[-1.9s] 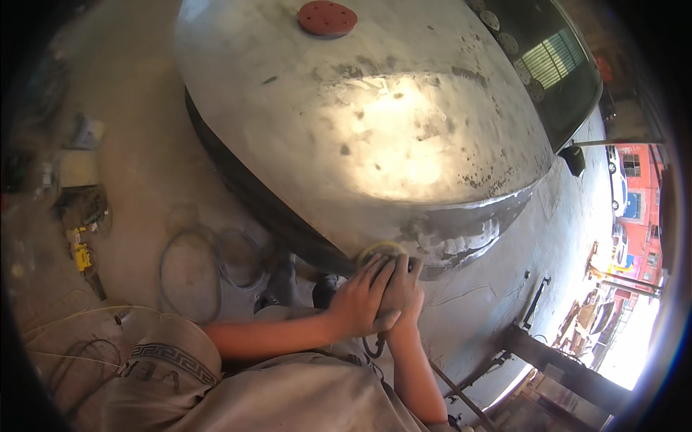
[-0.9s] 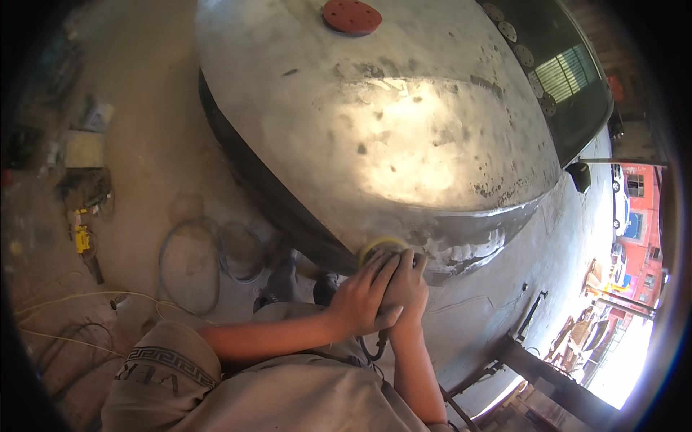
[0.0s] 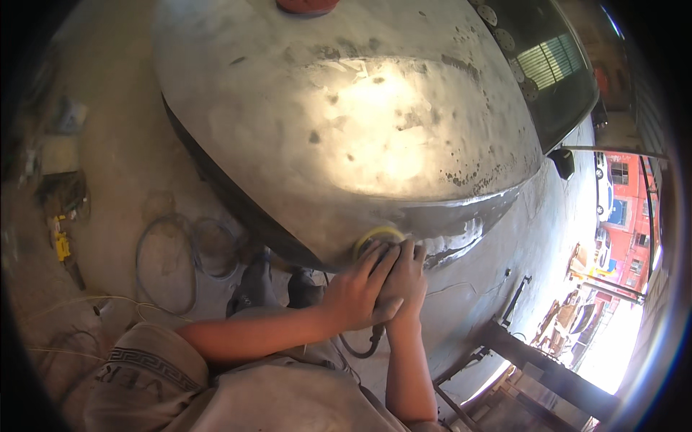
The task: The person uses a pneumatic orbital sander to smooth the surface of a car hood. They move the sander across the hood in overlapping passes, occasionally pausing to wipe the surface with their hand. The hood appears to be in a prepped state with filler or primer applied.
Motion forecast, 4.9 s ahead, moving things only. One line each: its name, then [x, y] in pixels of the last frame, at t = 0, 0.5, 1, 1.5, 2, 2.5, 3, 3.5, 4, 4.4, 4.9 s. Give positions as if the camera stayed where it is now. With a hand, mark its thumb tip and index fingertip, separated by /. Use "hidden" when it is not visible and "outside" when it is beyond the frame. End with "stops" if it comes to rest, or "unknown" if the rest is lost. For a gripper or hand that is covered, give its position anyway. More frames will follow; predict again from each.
left hand: [398, 301]/[390, 251] [401, 301]/[397, 253] [403, 299]/[399, 252] [404, 294]/[400, 247] [398, 290]/[393, 244] [397, 288]/[390, 243] [405, 290]/[402, 248] [407, 292]/[405, 250] [396, 291]/[394, 249] [394, 285]/[389, 243] [395, 283]/[390, 242]
right hand: [377, 260]/[395, 252] [381, 261]/[401, 253] [384, 261]/[404, 251] [386, 257]/[406, 249] [381, 255]/[399, 249] [380, 253]/[401, 244] [389, 258]/[410, 247] [390, 260]/[411, 248] [384, 257]/[401, 250] [382, 253]/[400, 244] [382, 254]/[401, 242]

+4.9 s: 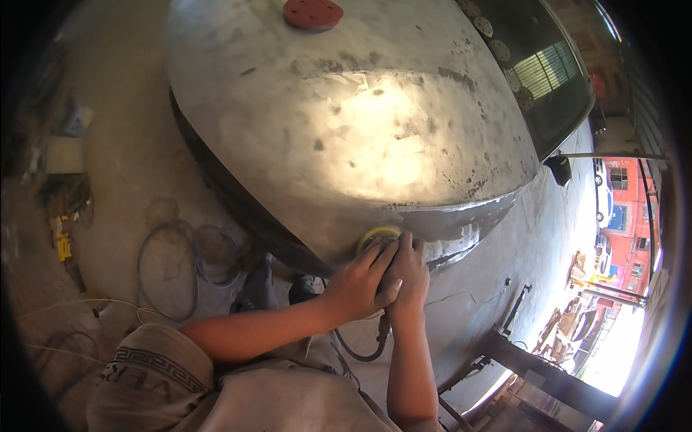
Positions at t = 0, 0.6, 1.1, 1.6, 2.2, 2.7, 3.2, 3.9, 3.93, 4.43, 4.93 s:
pneumatic orbital sander with yellow pad: [382, 241] [379, 247] [378, 249] [374, 251] [371, 258] [371, 265] [365, 261] [370, 259] [371, 255] [378, 259] [395, 271]
left hand: [395, 283]/[390, 245] [399, 283]/[391, 243] [399, 283]/[391, 244] [395, 284]/[385, 244] [390, 297]/[381, 256] [388, 301]/[379, 264] [384, 304]/[377, 264] [384, 302]/[379, 265] [385, 299]/[379, 261] [393, 301]/[391, 266] [408, 309]/[407, 275]
right hand: [383, 257]/[400, 246] [384, 257]/[400, 244] [382, 258]/[400, 246] [380, 258]/[394, 244] [375, 270]/[387, 259] [376, 273]/[389, 263] [373, 276]/[385, 266] [376, 276]/[386, 267] [376, 272]/[387, 263] [383, 278]/[396, 269] [398, 287]/[412, 275]

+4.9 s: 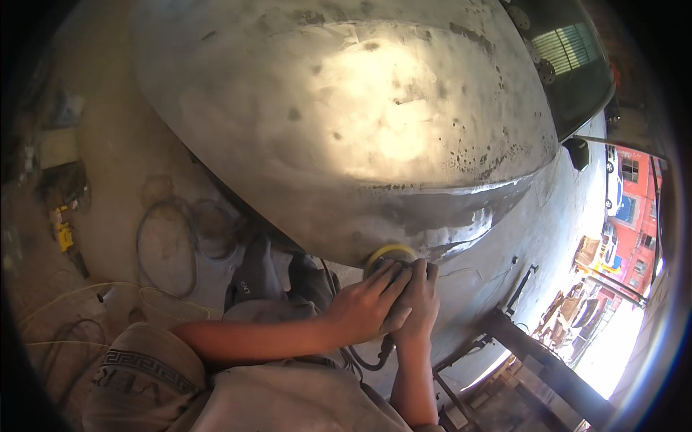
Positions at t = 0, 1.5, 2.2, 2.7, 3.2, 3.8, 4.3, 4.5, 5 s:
pneumatic orbital sander with yellow pad: [391, 260] [429, 250] [431, 235] [407, 227] [410, 222] [403, 223] stops
left hand: [403, 307]/[404, 267] [426, 301]/[420, 259] [429, 279]/[423, 226] [417, 271]/[409, 236] [423, 275]/[413, 246] [415, 277]/[407, 251] [416, 277]/[409, 250] [421, 275]/[409, 248] [407, 268]/[406, 244]
right hand: [394, 278]/[411, 264] [410, 278]/[428, 260] [410, 265]/[418, 239] [388, 276]/[387, 270] [413, 279]/[413, 275] [409, 278]/[406, 276] [403, 274]/[402, 273] [401, 277]/[401, 277] [405, 270]/[404, 276]

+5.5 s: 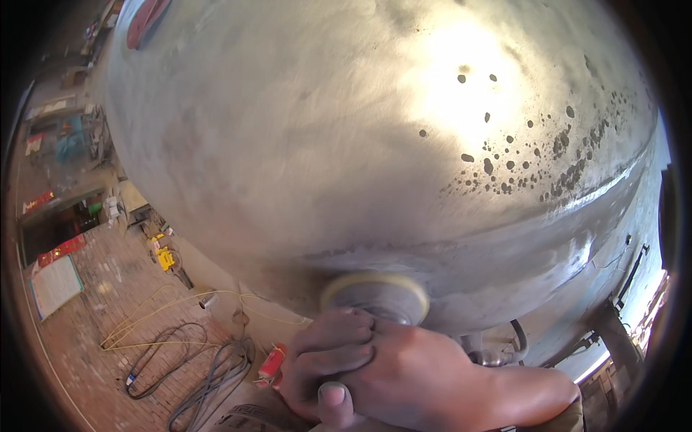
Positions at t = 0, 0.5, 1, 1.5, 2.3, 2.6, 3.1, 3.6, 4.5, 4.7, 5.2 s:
pneumatic orbital sander with yellow pad: [375, 303] [366, 291] [366, 303] [360, 288] [381, 301] [384, 303] [385, 308] [374, 303] [365, 305] [361, 299] [327, 298]
left hand: [328, 403]/[357, 352] [322, 391]/[351, 343] [308, 388]/[338, 352] [306, 393]/[339, 351] [330, 381]/[364, 346] [342, 374]/[369, 341] [336, 372]/[368, 337] [326, 370]/[359, 334] [324, 365]/[355, 332] [332, 365]/[362, 332] [280, 354]/[314, 331]
right hand: [332, 383]/[345, 372] [307, 371]/[314, 353] [330, 376]/[349, 368] [328, 372]/[340, 368] [343, 377]/[358, 376] [343, 372]/[365, 374] [349, 368]/[368, 373] [339, 370]/[361, 374] [336, 362]/[344, 364] [328, 356]/[335, 353] [309, 363]/[323, 362]

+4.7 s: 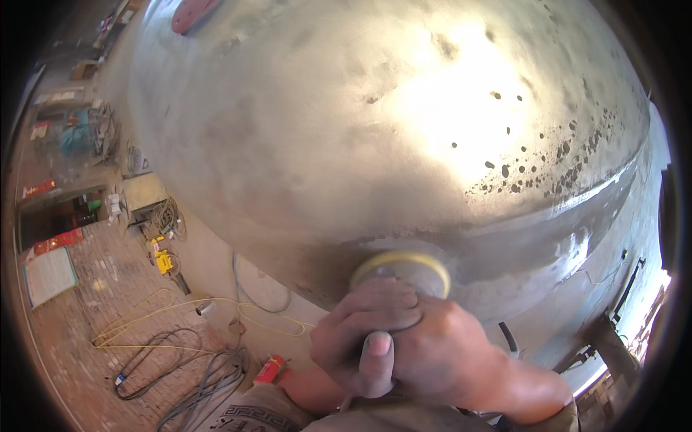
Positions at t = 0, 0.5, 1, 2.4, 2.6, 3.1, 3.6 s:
pneumatic orbital sander with yellow pad: [401, 282] [365, 286] [406, 298] [438, 287] [430, 269] [433, 290] [433, 291]
left hand: [381, 341]/[403, 312] [326, 339]/[355, 316] [408, 338]/[421, 320] [426, 344]/[444, 317] [426, 341]/[446, 311] [433, 343]/[448, 318] [414, 352]/[435, 323]
right hand: [371, 339]/[373, 338] [344, 353]/[355, 352] [399, 360]/[395, 352] [417, 360]/[416, 353] [417, 355]/[414, 348] [419, 357]/[417, 353] [400, 345]/[394, 345]

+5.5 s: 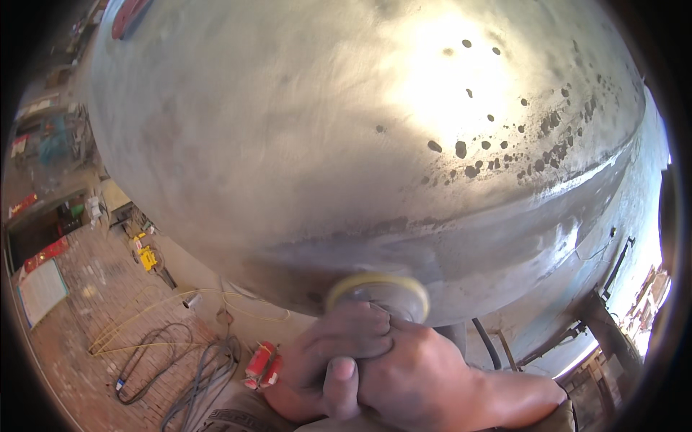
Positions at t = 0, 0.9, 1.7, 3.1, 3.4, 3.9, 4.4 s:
pneumatic orbital sander with yellow pad: [377, 301] [371, 300] [359, 294] [354, 300] [369, 307] [375, 291] [395, 301]
left hand: [340, 372]/[369, 340] [340, 367]/[369, 342] [310, 371]/[346, 340] [307, 380]/[344, 347] [343, 371]/[368, 346] [371, 362]/[393, 331] [407, 366]/[421, 335]
right hand: [336, 365]/[336, 358] [341, 373]/[355, 371] [304, 367]/[330, 372] [310, 371]/[324, 366] [323, 367]/[334, 363] [356, 367]/[364, 363] [379, 376]/[381, 366]

